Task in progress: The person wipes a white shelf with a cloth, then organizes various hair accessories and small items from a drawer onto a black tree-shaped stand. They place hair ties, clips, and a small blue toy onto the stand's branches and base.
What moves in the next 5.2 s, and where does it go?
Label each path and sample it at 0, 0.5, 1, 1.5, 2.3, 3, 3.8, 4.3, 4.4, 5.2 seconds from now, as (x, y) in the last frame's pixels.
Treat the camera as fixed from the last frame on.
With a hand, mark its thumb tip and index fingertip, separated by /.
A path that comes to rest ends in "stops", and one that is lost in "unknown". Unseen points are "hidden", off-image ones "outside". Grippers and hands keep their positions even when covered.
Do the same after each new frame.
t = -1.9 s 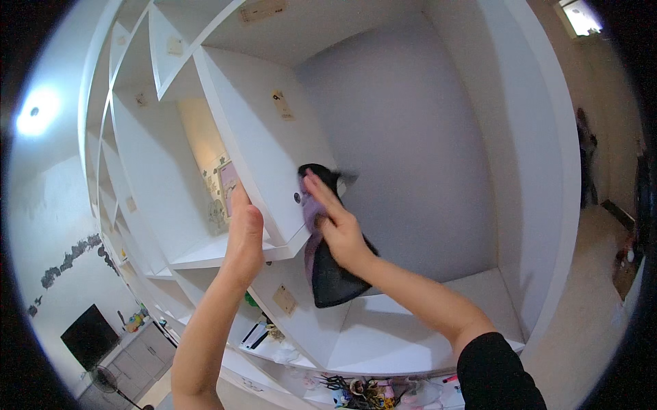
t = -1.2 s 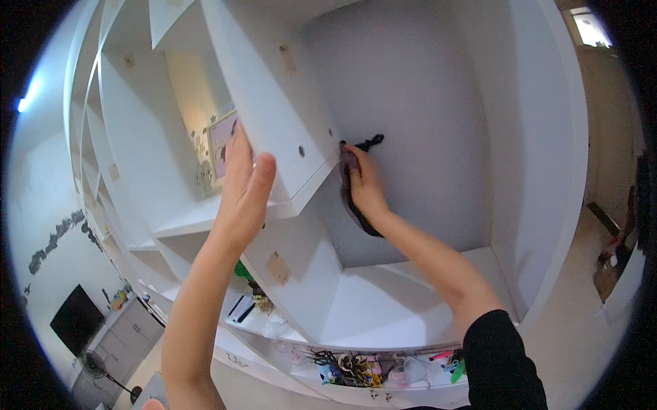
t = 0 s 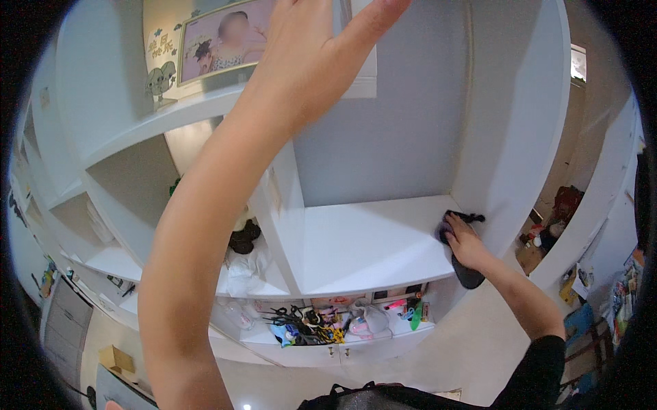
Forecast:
black and purple cloth: (459, 249) (355, 267) (455, 256) (473, 308) (411, 310) (402, 313) stops
left hand: (440, 1)/outside (373, 68)/outside (290, 339)/(296, 326) (289, 357)/(289, 348) (277, 354)/(276, 349) (295, 339)/(271, 328) (294, 344)/(286, 338) (286, 344)/(279, 337) (291, 342)/(280, 336) (299, 340)/(292, 339)
right hand: (449, 235)/(449, 216) (358, 273)/(348, 253) (445, 236)/(441, 221) (472, 293)/(469, 291) (392, 313)/(391, 301) (337, 320)/(340, 314) (334, 320)/(336, 316) (335, 321)/(336, 318) (335, 322)/(336, 319) (333, 322)/(335, 312)

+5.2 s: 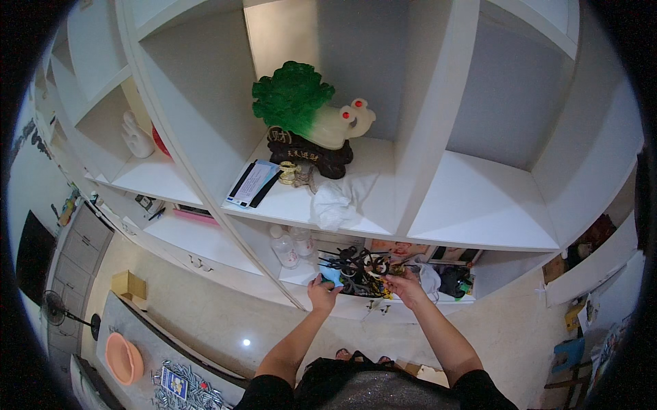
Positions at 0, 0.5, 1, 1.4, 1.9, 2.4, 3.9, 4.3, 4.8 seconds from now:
light blue bottle: (331, 275) (321, 268) (314, 263) stops
left hand: (342, 288)/(334, 286) (322, 278)/(319, 275) (318, 281)/(319, 272) (313, 286)/(311, 277) (323, 289)/(319, 278) (356, 293)/(343, 281) (413, 304)/(410, 292) (411, 305)/(409, 294) (355, 303)/(354, 299)
right hand: (389, 276)/(391, 265) (390, 277)/(390, 268) (394, 280)/(394, 273) (390, 291)/(394, 280) (379, 291)/(388, 286) (391, 277)/(395, 267) (424, 304)/(423, 294) (452, 279)/(457, 273) (402, 289)/(403, 278)

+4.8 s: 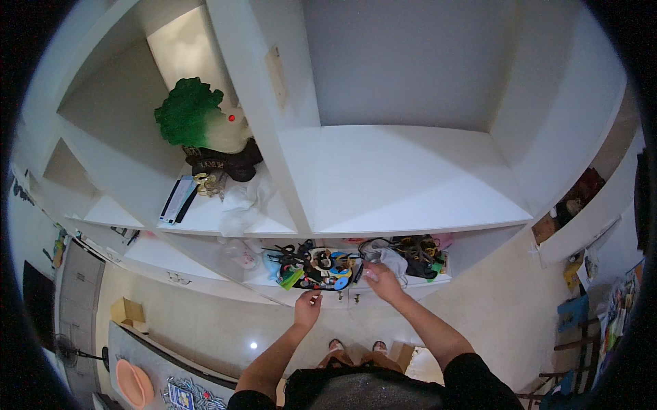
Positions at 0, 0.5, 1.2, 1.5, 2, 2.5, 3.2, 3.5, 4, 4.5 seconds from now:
green comb: (292, 279) (292, 279) (292, 279) (292, 279) (291, 279) (295, 280) (258, 270) (266, 267) stops
small blue toy: (342, 265) (338, 260) (349, 257) (404, 258) (412, 251) stops
left hand: (320, 297)/(320, 292) (322, 290)/(317, 282) (336, 282)/(332, 277) (334, 282)/(331, 278) (308, 290)/(307, 288) (291, 283)/(289, 289) (259, 283)/(260, 284) (269, 281)/(263, 273) (283, 291)/(282, 294) (298, 285)/(291, 285)
right hand: (365, 277)/(366, 265) (347, 251)/(344, 246) (348, 257)/(353, 248) (399, 257)/(412, 250) (411, 254)/(426, 243) (390, 271)/(391, 257) (366, 289)/(362, 279) (366, 293)/(362, 282) (357, 297)/(358, 286) (353, 283)/(358, 281)

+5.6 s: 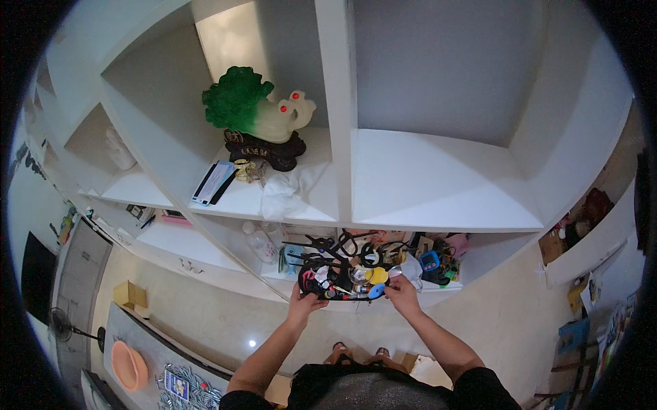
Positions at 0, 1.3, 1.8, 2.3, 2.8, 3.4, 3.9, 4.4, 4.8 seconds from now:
black tree-shaped stand with tray: (343, 275) (444, 244) (466, 165) (453, 145) (451, 140) (451, 140) (454, 140) (460, 138) (461, 139)
thin black hair tie: hidden (439, 95) (439, 95) (439, 95) (439, 95) (439, 95) (439, 95) (415, 102) (390, 118)
left hand: (316, 294)/(310, 279) (376, 310)/(366, 280) (416, 203)/(405, 191) (413, 170)/(403, 178) (395, 152)/(393, 142) (411, 148)/(407, 141) (412, 145)/(410, 141) (397, 106)/(389, 104) (378, 124)/(369, 119)
right hand: (385, 289)/(389, 283) (504, 270)/(503, 260) (511, 197)/(509, 197) (487, 172)/(487, 173) (489, 164)/(488, 163) (492, 171)/(490, 166) (490, 171)/(489, 162) stops

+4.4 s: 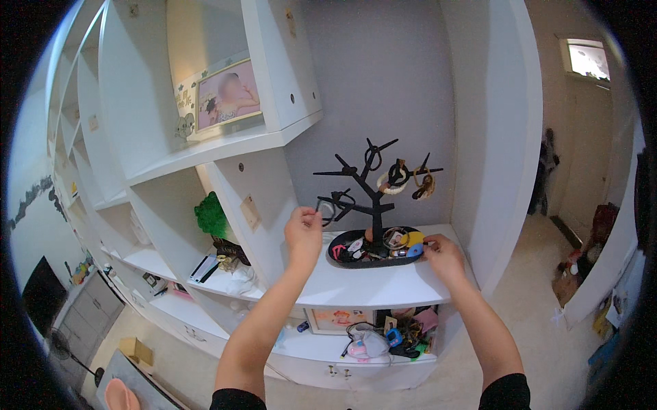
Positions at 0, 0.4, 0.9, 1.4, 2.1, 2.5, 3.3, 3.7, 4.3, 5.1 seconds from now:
thin black hair tie: (324, 211) (324, 222) stops
left hand: (319, 214)/(314, 213) (321, 226)/(316, 223) (322, 245)/(322, 239) (346, 260)/(342, 259) (322, 248)/(323, 232) (316, 245)/(319, 233) (313, 250)/(314, 239) stops
right hand: (426, 248)/(428, 240) (428, 248)/(429, 239) (432, 242)/(435, 234) (421, 251)/(422, 244) (415, 260)/(413, 252) (417, 259)/(415, 253) (361, 265)/(353, 257) (349, 270)/(346, 263) (346, 237)/(347, 235) (331, 229)/(333, 223)

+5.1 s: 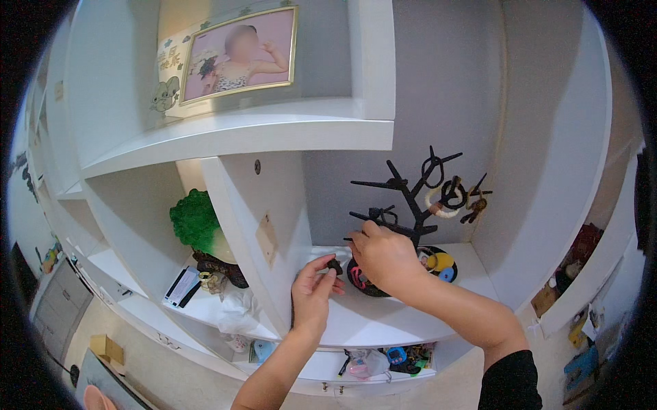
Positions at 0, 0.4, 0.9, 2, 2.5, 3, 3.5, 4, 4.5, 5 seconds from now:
silver bangle: (424, 260) (424, 260) (420, 261) (458, 263) (463, 263) (470, 262) stops
brown hair tie: hidden hidden hidden hidden (435, 260) (482, 202) stops
small clear box: (421, 261) (421, 261) (421, 261) (421, 261) (421, 261) (421, 261) (421, 261) (422, 260) (450, 243) hidden
right hand: (359, 250)/(361, 242) (458, 251)/(454, 244) (426, 275)/(424, 268) (458, 267)/(458, 264) (444, 256)/(444, 243) (487, 201)/(484, 199) (442, 256)/(443, 248) (424, 267)/(425, 257) (455, 246)/(454, 236) (425, 264)/(433, 257)

